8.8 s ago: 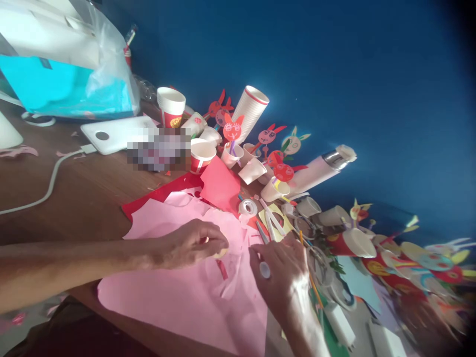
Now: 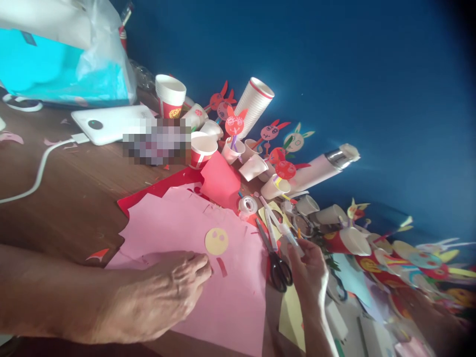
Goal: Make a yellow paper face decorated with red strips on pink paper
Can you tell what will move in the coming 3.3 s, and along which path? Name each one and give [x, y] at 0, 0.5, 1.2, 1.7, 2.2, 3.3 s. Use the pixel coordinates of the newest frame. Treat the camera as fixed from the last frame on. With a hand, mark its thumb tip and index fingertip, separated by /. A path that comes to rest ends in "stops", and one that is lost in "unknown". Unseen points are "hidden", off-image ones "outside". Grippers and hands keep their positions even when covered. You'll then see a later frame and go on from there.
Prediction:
white glue stick: [291, 240] [292, 231] [254, 238] [226, 234] stops
right hand: [288, 245]/[297, 242] [293, 239]/[290, 238] [257, 247]/[253, 246] [233, 247]/[218, 247] [232, 250]/[224, 254] [226, 255]/[226, 257]

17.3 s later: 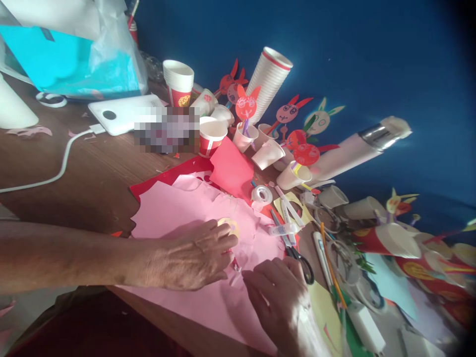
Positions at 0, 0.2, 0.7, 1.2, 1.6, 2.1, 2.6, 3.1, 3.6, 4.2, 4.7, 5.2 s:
white glue stick: [283, 230] [283, 230] [283, 230] [283, 230] [283, 230] [287, 228] [290, 226] [291, 225] [289, 215] [275, 200] [250, 175] [238, 164]
right hand: [251, 275]/[244, 281] [251, 270]/[244, 274] [247, 268]/[243, 277] [300, 247]/[296, 246] [308, 236]/[304, 234] [300, 235]/[296, 229] [300, 238]/[294, 229] [303, 235]/[298, 218] [294, 236]/[283, 218] [320, 241]/[318, 236] [287, 245]/[286, 240] [287, 224]/[286, 238]

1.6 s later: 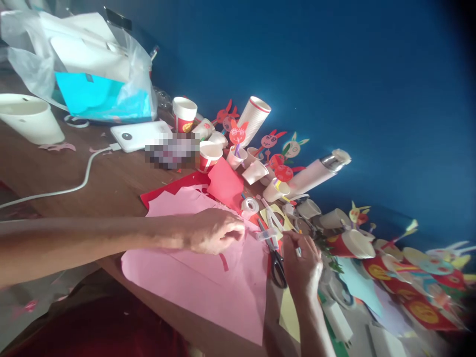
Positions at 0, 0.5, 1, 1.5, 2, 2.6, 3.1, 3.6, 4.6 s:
white glue stick: [267, 234] [271, 231] [273, 230] [273, 228] [271, 219] [260, 207] [241, 187] [232, 178] [256, 196]
left hand: [234, 234]/[233, 244] [267, 239]/[268, 235] [272, 234]/[267, 235] [270, 231]/[264, 232] [266, 226]/[260, 229] [267, 213]/[260, 214] [243, 193]/[246, 189] [235, 182]/[237, 181] [254, 200]/[258, 197]
right hand: [286, 236]/[283, 235] [280, 236]/[278, 232] [280, 238]/[276, 231] [281, 234]/[277, 221] [275, 235]/[266, 221] [296, 241]/[294, 237] [272, 248]/[271, 243] [271, 229]/[270, 241] [278, 198]/[277, 191]

